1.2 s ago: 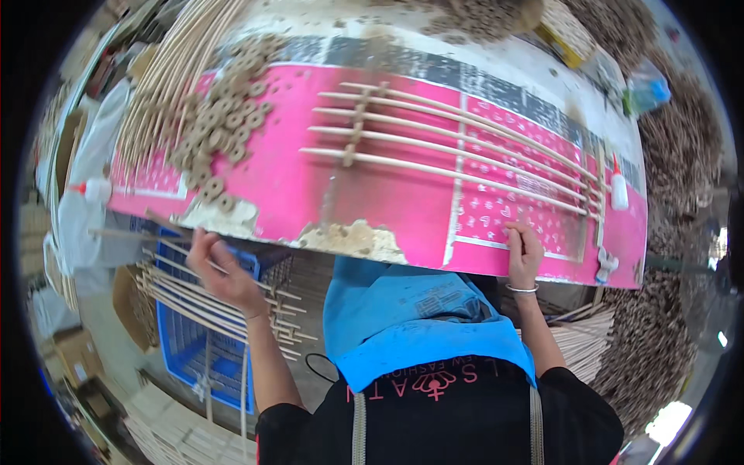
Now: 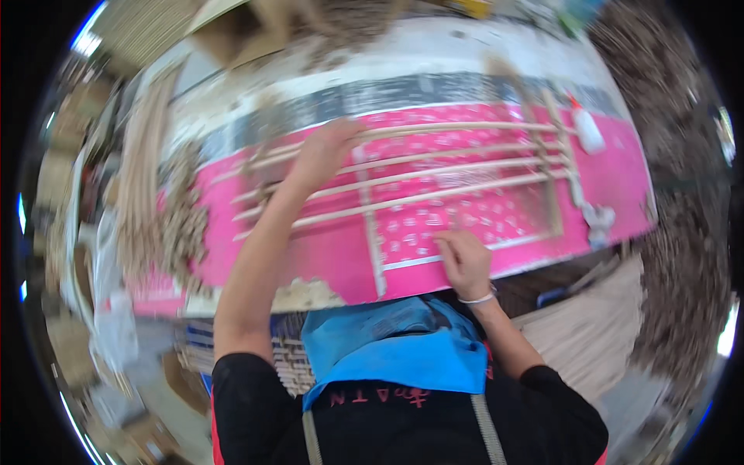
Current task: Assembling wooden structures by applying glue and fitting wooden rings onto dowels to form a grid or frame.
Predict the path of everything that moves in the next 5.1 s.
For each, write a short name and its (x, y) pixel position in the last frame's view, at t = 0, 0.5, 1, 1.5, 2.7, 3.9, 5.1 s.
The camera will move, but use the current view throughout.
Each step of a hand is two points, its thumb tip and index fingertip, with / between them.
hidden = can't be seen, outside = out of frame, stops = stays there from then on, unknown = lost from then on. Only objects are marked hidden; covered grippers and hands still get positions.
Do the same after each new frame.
pair of wooden dowels with rings: (389, 131) (210, 382) (260, 398) (260, 385) (247, 385) stops
pair of wooden dowels with rings: (395, 170) (395, 170) (395, 170) (395, 170) (395, 170) (399, 164) (247, 409)
left hand: (358, 141)/(364, 130) (219, 382)/(209, 376) (270, 397)/(267, 396) (265, 384)/(263, 381) (236, 300)/(229, 289) (338, 189)/(344, 163) (268, 403)/(264, 408)
right hand: (443, 243)/(442, 238) (457, 218)/(453, 211) (468, 205)/(466, 199) (479, 198)/(477, 193) (453, 230)/(448, 227) (435, 243)/(435, 238) (473, 197)/(471, 190)

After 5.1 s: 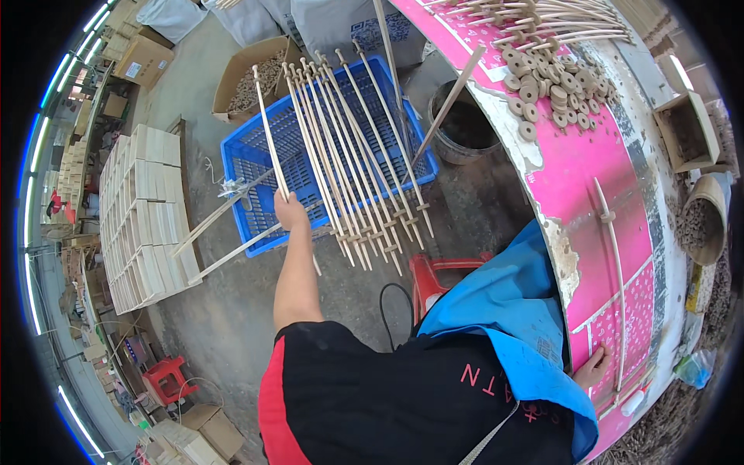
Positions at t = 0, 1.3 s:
pair of wooden dowels with rings: (278, 170) (375, 172)
left hand: (292, 193)/(281, 188) (531, 212)/(549, 196)

